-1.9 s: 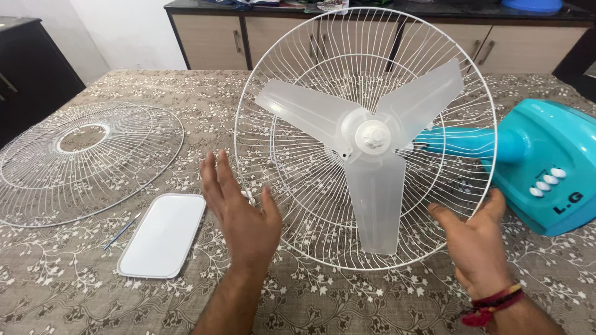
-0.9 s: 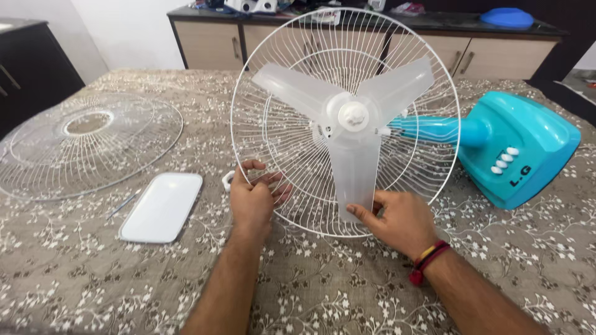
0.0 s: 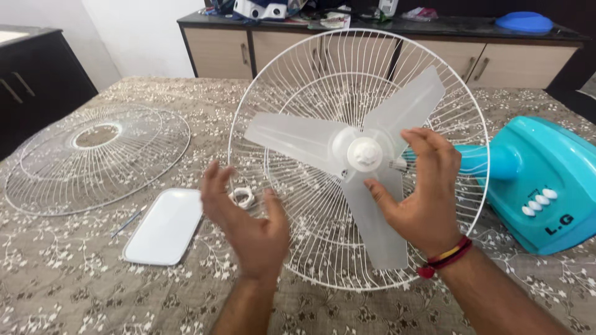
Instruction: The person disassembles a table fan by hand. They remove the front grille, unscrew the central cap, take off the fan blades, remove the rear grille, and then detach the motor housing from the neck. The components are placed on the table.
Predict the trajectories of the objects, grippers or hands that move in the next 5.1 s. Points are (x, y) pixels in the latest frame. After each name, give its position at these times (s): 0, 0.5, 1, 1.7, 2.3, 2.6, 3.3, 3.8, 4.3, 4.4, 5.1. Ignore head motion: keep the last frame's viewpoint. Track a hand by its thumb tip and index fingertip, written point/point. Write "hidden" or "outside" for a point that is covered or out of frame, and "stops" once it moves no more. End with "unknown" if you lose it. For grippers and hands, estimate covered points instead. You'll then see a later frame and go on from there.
translucent three-blade fan rotor: (362, 154) (362, 152) (363, 150) (359, 165) (358, 164) (357, 162) (358, 165) (356, 166) (357, 150) stops
white wire rear fan grille: (359, 158) (359, 158) (351, 155) (351, 170) (351, 171) (352, 166) (355, 168) (359, 170) (355, 156) stops
left hand: (266, 190)/(221, 163) (327, 154)/(306, 158) (337, 154)/(357, 162) (329, 165)/(354, 172) (325, 163)/(350, 178) (326, 159)/(349, 175) (324, 159)/(351, 174) (327, 161)/(347, 180) (326, 146)/(346, 164) stops
right hand: (372, 183)/(406, 135) (354, 157)/(365, 140) (358, 160)/(371, 142) (352, 174)/(374, 161) (345, 170)/(369, 163) (348, 178)/(372, 170) (344, 171)/(367, 166) (345, 176)/(370, 173) (339, 157)/(365, 155) (338, 159)/(362, 154) (339, 152)/(363, 151)

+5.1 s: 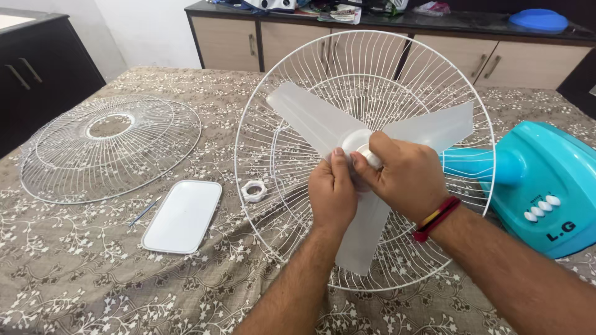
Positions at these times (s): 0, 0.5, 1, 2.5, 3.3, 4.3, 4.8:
left hand: (338, 152)/(357, 167) (338, 150)/(360, 167) (339, 152)/(360, 166) (335, 149)/(351, 166) (332, 146)/(351, 161) (373, 164)/(362, 149) (344, 174)/(359, 154)
right hand: (352, 157)/(375, 157) (355, 165)/(379, 159) (352, 156)/(376, 155) (351, 159)/(370, 161) (349, 153)/(370, 156) (366, 185)/(367, 146) (369, 171)/(363, 147)

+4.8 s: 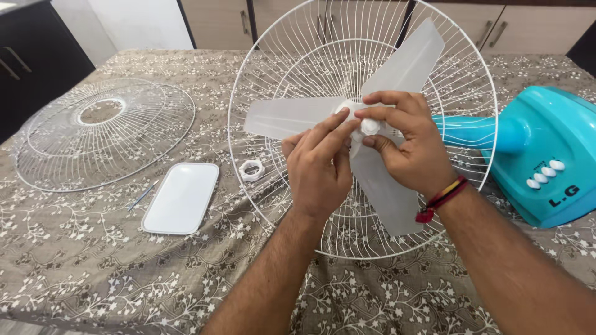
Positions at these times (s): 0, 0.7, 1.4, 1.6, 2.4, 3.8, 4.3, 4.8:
white central fan cap: (370, 126) (368, 125) (370, 128) (374, 129) (381, 134) (371, 163) (378, 157) (377, 157)
translucent three-blade fan rotor: (365, 128) (363, 128) (366, 134) (369, 136) (375, 138) (368, 165) (373, 158) (373, 160)
white wire rear fan grille: (362, 127) (363, 132) (366, 137) (368, 142) (366, 140) (363, 170) stops
left hand: (340, 145)/(354, 123) (346, 152)/(349, 126) (362, 167)/(350, 97) (362, 170)/(356, 103) (371, 184)/(356, 107) (375, 202)/(353, 134) (377, 200)/(354, 132) (377, 198)/(347, 132)
right hand: (365, 141)/(359, 116) (360, 136)/(364, 121) (352, 122)/(368, 119) (368, 97)/(382, 100) (360, 137)/(380, 131) (361, 144)/(380, 154) (355, 156)/(377, 154) (366, 167)/(378, 142)

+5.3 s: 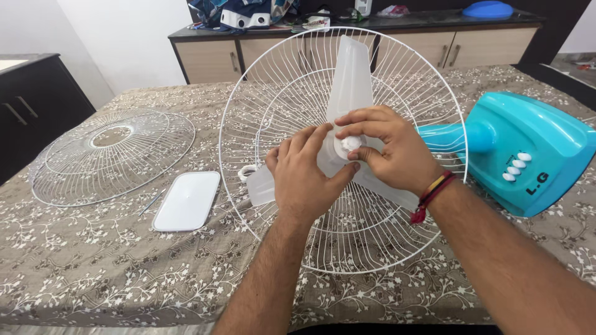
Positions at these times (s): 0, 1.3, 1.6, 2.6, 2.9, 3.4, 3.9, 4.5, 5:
left hand: (352, 169)/(326, 126) (352, 166)/(317, 123) (351, 168)/(335, 127) (348, 152)/(334, 127) stops
right hand: (349, 156)/(339, 138) (354, 162)/(351, 133) (359, 162)/(364, 125) (350, 172)/(364, 140) stops

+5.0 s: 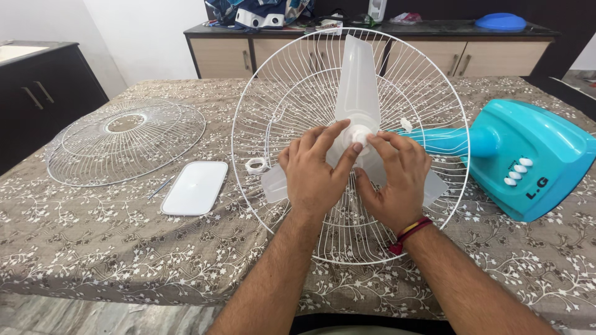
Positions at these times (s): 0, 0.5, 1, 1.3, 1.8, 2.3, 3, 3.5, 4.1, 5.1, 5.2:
left hand: (359, 146)/(346, 123) (356, 144)/(345, 124) (358, 148)/(344, 123) (351, 142)/(345, 122) (356, 145)/(343, 122) (359, 149)/(343, 122) (353, 144)/(342, 126) (361, 154)/(343, 127) (344, 149)/(341, 123) stops
right hand: (359, 169)/(370, 138) (358, 171)/(371, 134) (358, 170)/(370, 131) (358, 170)/(372, 133) (357, 172)/(368, 133) (358, 169)/(370, 134) (357, 173)/(366, 136) (357, 172)/(367, 136) (360, 160)/(369, 121) (362, 154)/(368, 120) (358, 157)/(370, 114)

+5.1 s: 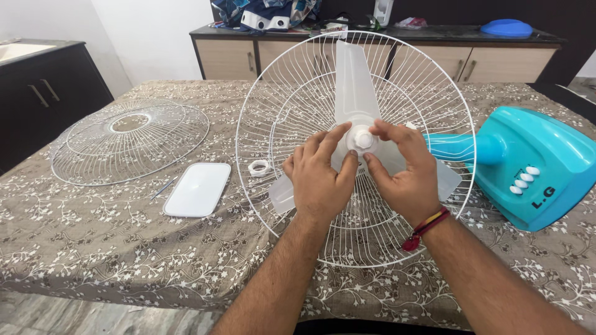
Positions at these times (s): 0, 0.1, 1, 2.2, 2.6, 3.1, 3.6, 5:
white central fan cap: (363, 140) (363, 140) (362, 139) (357, 153) (297, 144) (245, 175) (255, 185) (251, 188)
translucent three-blade fan rotor: (361, 142) (362, 143) (361, 142) (357, 139) (357, 140) (364, 138) (370, 136) (380, 132)
white wire rear fan grille: (356, 148) (356, 148) (356, 148) (356, 148) (356, 148) (363, 140) (372, 140) (383, 134)
left hand: (352, 156)/(346, 127) (352, 155)/(346, 127) (349, 156)/(345, 126) (358, 177)/(363, 139) (311, 143)/(301, 121) (255, 179)/(247, 162) (263, 191)/(254, 175) (338, 179)/(332, 146)
right hand: (369, 158)/(376, 123) (365, 160)/(378, 118) (360, 154)/(363, 131) (355, 159)/(368, 141) (397, 144)/(421, 127) (463, 147)/(456, 161) (472, 156)/(461, 157) (393, 158)/(394, 156)

